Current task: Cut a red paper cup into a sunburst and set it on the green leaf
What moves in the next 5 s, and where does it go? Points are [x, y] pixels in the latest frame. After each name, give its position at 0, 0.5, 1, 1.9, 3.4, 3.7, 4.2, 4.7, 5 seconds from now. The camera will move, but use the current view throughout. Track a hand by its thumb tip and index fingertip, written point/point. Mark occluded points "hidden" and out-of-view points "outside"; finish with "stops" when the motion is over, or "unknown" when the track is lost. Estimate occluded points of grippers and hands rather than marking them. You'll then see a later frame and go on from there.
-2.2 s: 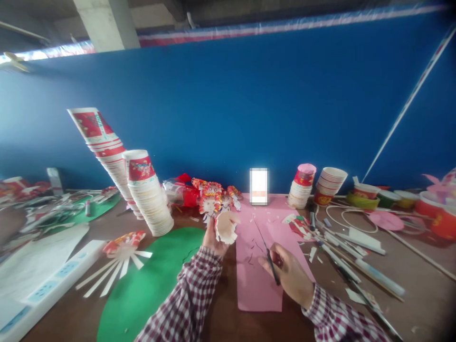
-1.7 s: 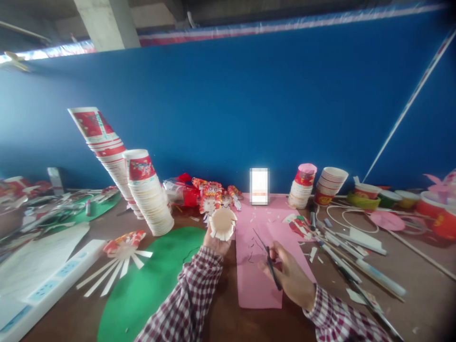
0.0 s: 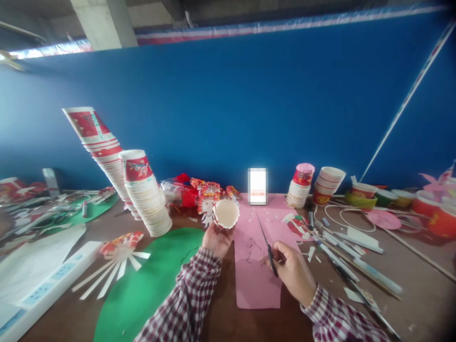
red paper cup cut into strips: [226, 214] [229, 220] [228, 218] hidden [229, 228] [234, 230] [237, 232] stops
black-handled scissors: [269, 247] [264, 252] [265, 252] [265, 252] [257, 270] [261, 267] stops
right hand: [262, 257]/[276, 262] [262, 257]/[271, 259] [262, 257]/[274, 262] [265, 257]/[270, 261] [255, 286]/[253, 270] [257, 277]/[252, 262] stops

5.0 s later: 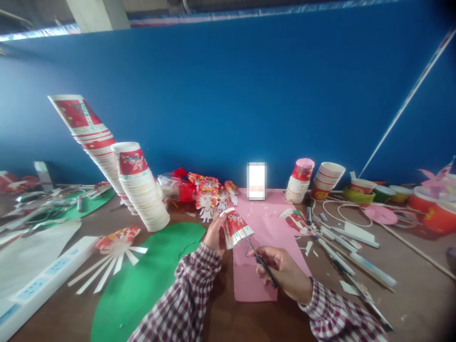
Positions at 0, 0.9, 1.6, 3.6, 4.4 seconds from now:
red paper cup cut into strips: [236, 228] [236, 228] [236, 229] [242, 234] [246, 236]
left hand: [227, 213]/[233, 213] [227, 213]/[233, 212] [224, 212]/[232, 213] [232, 216]/[234, 216] [235, 220]/[236, 220]

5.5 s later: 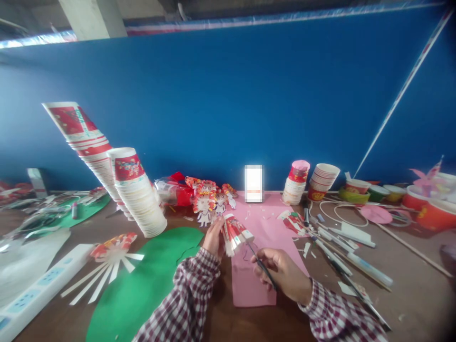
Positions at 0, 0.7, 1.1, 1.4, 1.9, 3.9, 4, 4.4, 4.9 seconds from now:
red paper cup cut into strips: [236, 234] [222, 233] [235, 239] [243, 242] [253, 258] [279, 278] [278, 269] [280, 271] [280, 274]
black-handled scissors: [259, 261] [270, 233] [265, 244] [270, 242] [274, 245] [296, 257] stops
left hand: [225, 217]/[230, 218] [216, 216]/[230, 217] [229, 219]/[244, 225] [237, 221]/[250, 227] [250, 235]/[262, 241] [270, 300]/[262, 260] [275, 295]/[261, 258] [287, 291]/[260, 252] [284, 301]/[261, 252]
right hand: [254, 268]/[254, 262] [275, 244]/[279, 241] [277, 240]/[280, 241] [279, 239]/[277, 243] [283, 241]/[281, 241] unknown

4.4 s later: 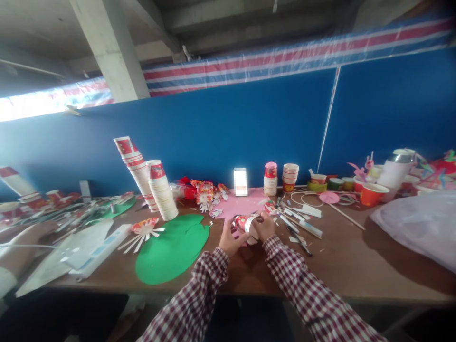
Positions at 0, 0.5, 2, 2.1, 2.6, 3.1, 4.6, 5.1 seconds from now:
red paper cup cut into strips: [246, 226] [246, 227] [236, 232] [238, 233] [244, 234] [241, 234] [238, 226] [233, 233]
left hand: [248, 234]/[236, 218] [246, 240]/[236, 218] [231, 222]/[231, 222] [233, 222]/[232, 219] [240, 225]/[239, 219] [240, 226]/[239, 220] [235, 221]/[242, 207] [233, 224]/[238, 219]
right hand: [254, 218]/[254, 218] [252, 215]/[253, 217] [244, 221]/[242, 219] [242, 223]/[241, 219] [242, 223]/[241, 220] [242, 223]/[242, 220] [239, 212]/[243, 210] [236, 219]/[238, 218]

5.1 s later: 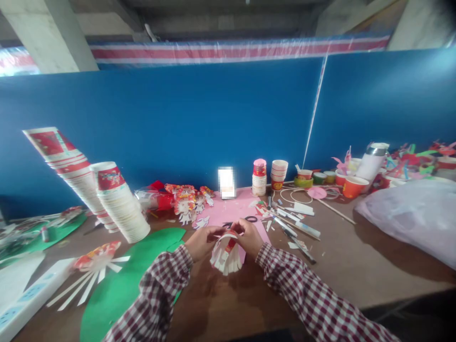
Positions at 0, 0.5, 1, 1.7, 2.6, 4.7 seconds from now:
left hand: [226, 242]/[231, 232] [230, 239]/[232, 229] [228, 231]/[230, 224] [232, 235]/[231, 230] [230, 234]/[229, 238] [227, 230]/[227, 232]
right hand: [229, 232]/[231, 231] [230, 232]/[232, 232] [231, 230]/[233, 229] [231, 231]/[231, 230] [229, 233]/[231, 238] [229, 232]/[234, 241]

